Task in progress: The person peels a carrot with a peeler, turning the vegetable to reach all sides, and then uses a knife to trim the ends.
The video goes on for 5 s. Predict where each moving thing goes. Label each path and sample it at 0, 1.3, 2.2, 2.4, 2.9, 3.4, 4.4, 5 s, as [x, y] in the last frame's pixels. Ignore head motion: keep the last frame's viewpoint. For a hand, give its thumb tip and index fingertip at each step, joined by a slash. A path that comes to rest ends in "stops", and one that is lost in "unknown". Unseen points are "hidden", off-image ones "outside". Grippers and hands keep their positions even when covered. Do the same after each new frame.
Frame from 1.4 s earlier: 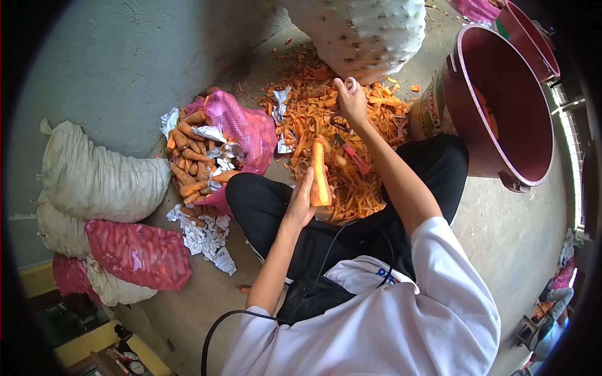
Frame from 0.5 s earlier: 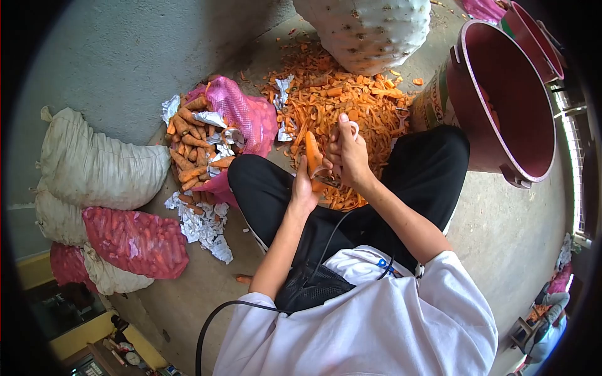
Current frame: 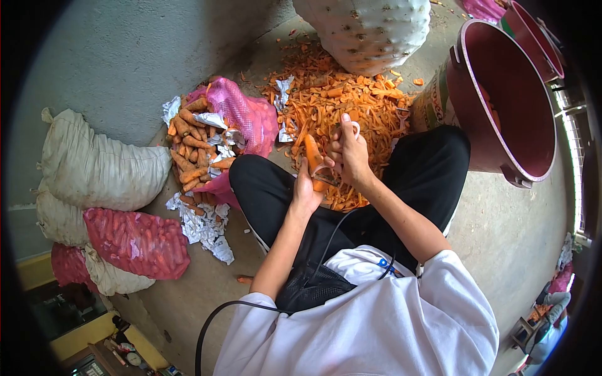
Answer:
large orange carrot: [314, 162] [326, 164] [315, 157] [319, 157] [322, 162] [321, 164] [312, 160] [311, 159]
pink Y-shaped peeler: [338, 157] [343, 93] [338, 156] [333, 155] [336, 146] [338, 96] [333, 145] [334, 154]
right hand: [348, 116]/[339, 137] [342, 61]/[342, 78] [346, 114]/[341, 138] [332, 115]/[332, 137] [338, 105]/[338, 127] [336, 63]/[337, 78] [335, 104]/[339, 126] [344, 113]/[343, 131]

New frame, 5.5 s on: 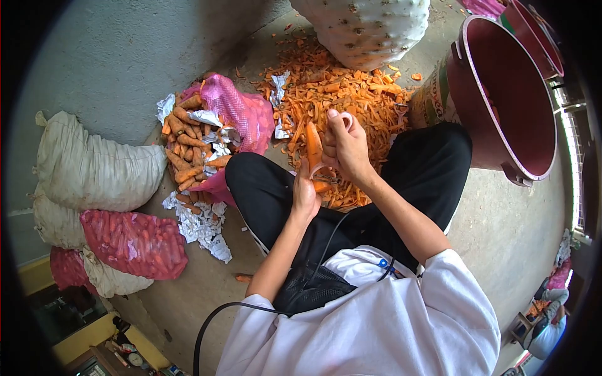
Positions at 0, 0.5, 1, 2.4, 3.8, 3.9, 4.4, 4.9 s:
large orange carrot: [315, 156] [314, 158] [322, 161] [309, 156] [320, 176] [324, 180] [302, 155] [310, 157]
pink Y-shaped peeler: [333, 151] [329, 141] [342, 79] [336, 153] [331, 124] [340, 91] [329, 149] [344, 164]
left hand: [301, 158]/[324, 158] [299, 161]/[316, 158] [305, 159]/[327, 158] [296, 158]/[317, 155] [305, 170]/[322, 172] [306, 178]/[326, 179] [287, 153]/[307, 148] [296, 155]/[320, 151]
right hand: [334, 111]/[338, 131] [333, 103]/[334, 115] [344, 43]/[342, 53] [347, 107]/[347, 129] [335, 80]/[336, 95] [337, 59]/[338, 70] [319, 144]/[336, 139] [368, 111]/[362, 142]

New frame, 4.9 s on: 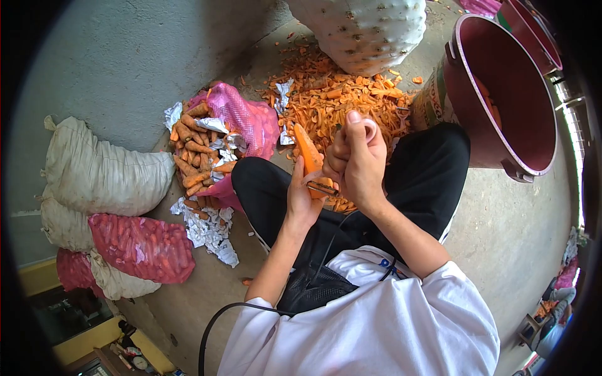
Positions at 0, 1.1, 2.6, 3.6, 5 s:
large orange carrot: [310, 160] [316, 171] [303, 162] [311, 160] [302, 163]
pink Y-shaped peeler: [339, 163] [336, 141] [336, 162] [329, 157] [341, 135]
left hand: [297, 158]/[320, 153] [301, 169]/[321, 164] [289, 160]/[310, 154] [306, 167]/[317, 162] [286, 158]/[311, 153]
right hand: [359, 112]/[355, 142] [348, 94]/[351, 113] [355, 116]/[352, 139] [332, 106]/[340, 122] [330, 121]/[344, 119]

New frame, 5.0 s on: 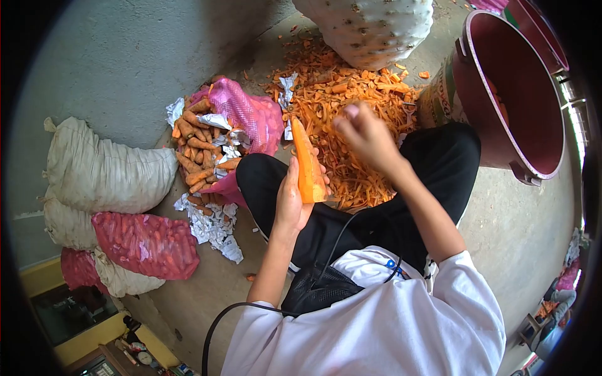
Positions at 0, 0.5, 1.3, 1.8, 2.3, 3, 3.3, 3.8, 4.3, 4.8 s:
large orange carrot: [308, 164] [308, 164] [311, 164] [325, 170] [313, 168] [331, 198] [315, 176] [308, 161] [300, 170] [315, 169]
pink Y-shaped peeler: [348, 133] [352, 170] [344, 166] [343, 165] [337, 160] [349, 110] [353, 107] [349, 164] [373, 193] [382, 141]
left hand: [291, 159]/[316, 153] [290, 159]/[313, 150] [293, 165]/[319, 155] [310, 171]/[330, 170] [293, 171]/[322, 167] [313, 193]/[338, 189] [303, 169]/[325, 165] [293, 155]/[312, 148] [285, 164]/[303, 160] [298, 163]/[318, 155]
right hand: [336, 120]/[351, 117] [376, 117]/[369, 144] [362, 113]/[363, 136] [345, 106]/[351, 127] [342, 100]/[347, 122] [357, 60]/[362, 77] [354, 56]/[360, 76] [366, 109]/[368, 138] [372, 215]/[380, 200] [379, 97]/[375, 106]

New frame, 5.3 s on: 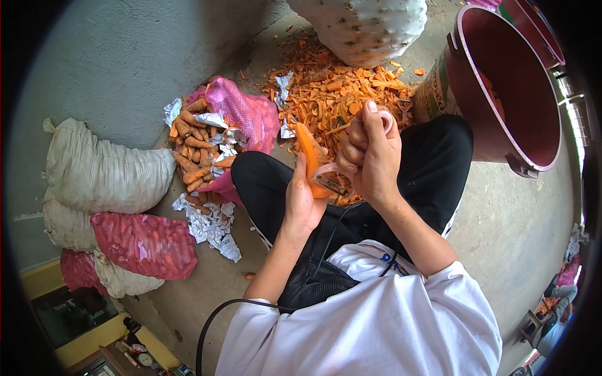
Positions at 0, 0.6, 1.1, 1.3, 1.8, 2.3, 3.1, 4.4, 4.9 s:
large orange carrot: [314, 162] [326, 171] [326, 182] [311, 175] [307, 160] [312, 170] [314, 169] [314, 163] [309, 177]
pink Y-shaped peeler: [352, 158] [351, 143] [342, 117] [341, 76] [331, 161] [347, 117] [343, 93] [331, 148] [339, 69]
left hand: [298, 154]/[321, 147] [309, 164]/[330, 154] [308, 173]/[335, 169] [295, 170]/[324, 163] [295, 158]/[316, 148] [294, 168]/[316, 163] [297, 163]/[320, 166] [298, 164]/[319, 161] [290, 174]/[316, 169]
right hand: [374, 104]/[371, 126] [360, 92]/[365, 114] [346, 69]/[349, 84] [341, 39]/[347, 52] [330, 109]/[333, 125] [355, 62]/[362, 86] [341, 49]/[347, 63] [330, 92]/[340, 117] [334, 29]/[340, 44]

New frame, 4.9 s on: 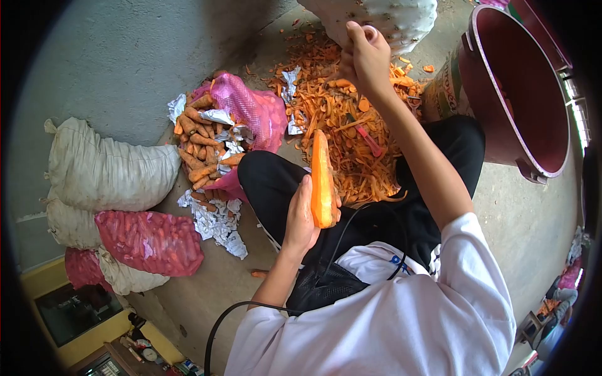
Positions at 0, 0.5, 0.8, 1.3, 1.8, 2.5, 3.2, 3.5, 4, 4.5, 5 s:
large orange carrot: [322, 180] [330, 177] [319, 183] [318, 167] [307, 168] [333, 179] [319, 182] [317, 167] [306, 165] [314, 167] [334, 172]
pink Y-shaped peeler: [354, 68] [343, 155] [355, 69] [353, 168] [358, 166] [354, 158] [348, 70] [353, 156] [352, 178] [365, 171] [353, 174]
left hand: [302, 178]/[328, 171] [297, 177]/[337, 175] [298, 187]/[326, 180] [301, 168]/[329, 165] [292, 167]/[311, 155] [312, 176]/[345, 173] [301, 179]/[329, 171] [298, 161]/[325, 159] [285, 167]/[309, 156] [292, 163]/[320, 154] [317, 162]/[344, 159]
right hand: [349, 25]/[355, 41] [341, 99]/[349, 113] [351, 29]/[357, 41] [366, 110]/[371, 139] [379, 113]/[377, 130] [359, 98]/[368, 118] [343, 26]/[353, 41] [362, 99]/[372, 123] [378, 130]/[373, 147] [392, 114]/[391, 134] [357, 119]/[361, 133]

